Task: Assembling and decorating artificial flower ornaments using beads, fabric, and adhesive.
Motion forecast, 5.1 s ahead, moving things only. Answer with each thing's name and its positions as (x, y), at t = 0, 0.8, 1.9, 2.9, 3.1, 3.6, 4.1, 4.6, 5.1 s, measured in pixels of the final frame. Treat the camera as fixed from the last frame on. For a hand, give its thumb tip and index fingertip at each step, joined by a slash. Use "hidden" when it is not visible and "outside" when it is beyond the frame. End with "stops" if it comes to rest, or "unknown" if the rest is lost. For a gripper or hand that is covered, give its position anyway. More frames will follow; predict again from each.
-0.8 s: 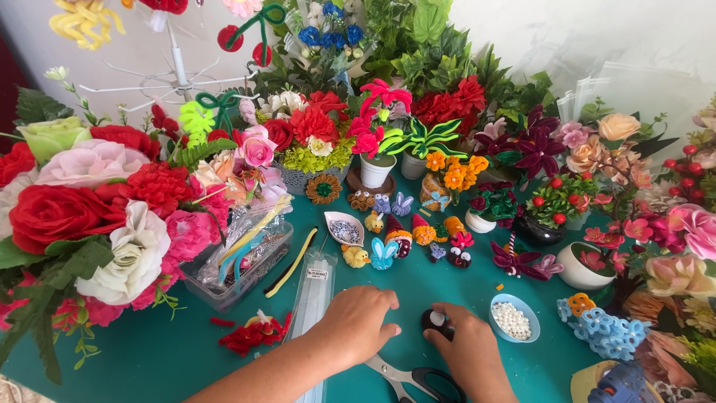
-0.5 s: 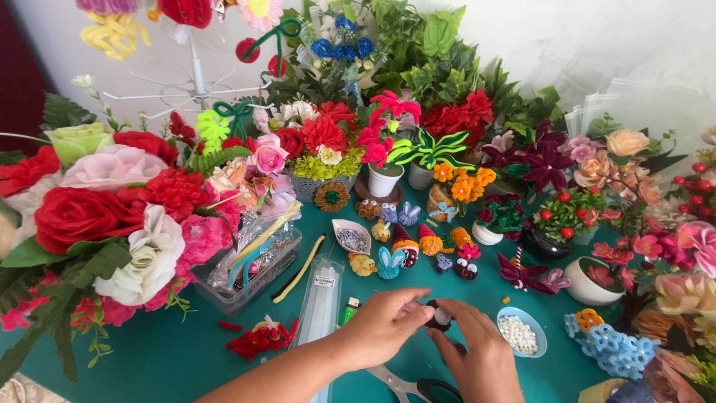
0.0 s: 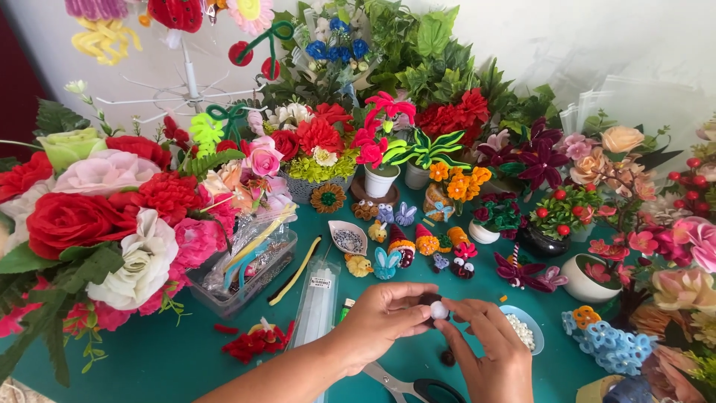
right hand: (440, 325)/(442, 301) (458, 316)/(453, 297) (443, 320)/(449, 298) (443, 320)/(446, 299) (443, 319)/(446, 299) (447, 317)/(448, 297) stops

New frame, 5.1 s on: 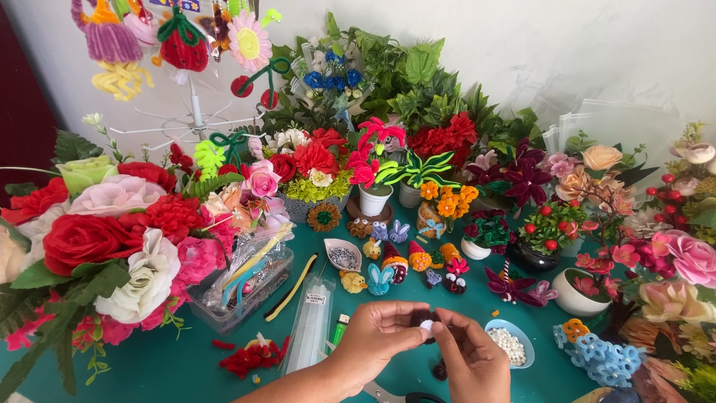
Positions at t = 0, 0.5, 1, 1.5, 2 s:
small dark brown pipe-cleaner coil: hidden hidden (447, 363) (432, 358) (427, 365)
right hand: (437, 327)/(437, 312) (434, 327)/(435, 311) (451, 364)/(450, 349) (430, 351)/(432, 350) (440, 325)/(441, 313)

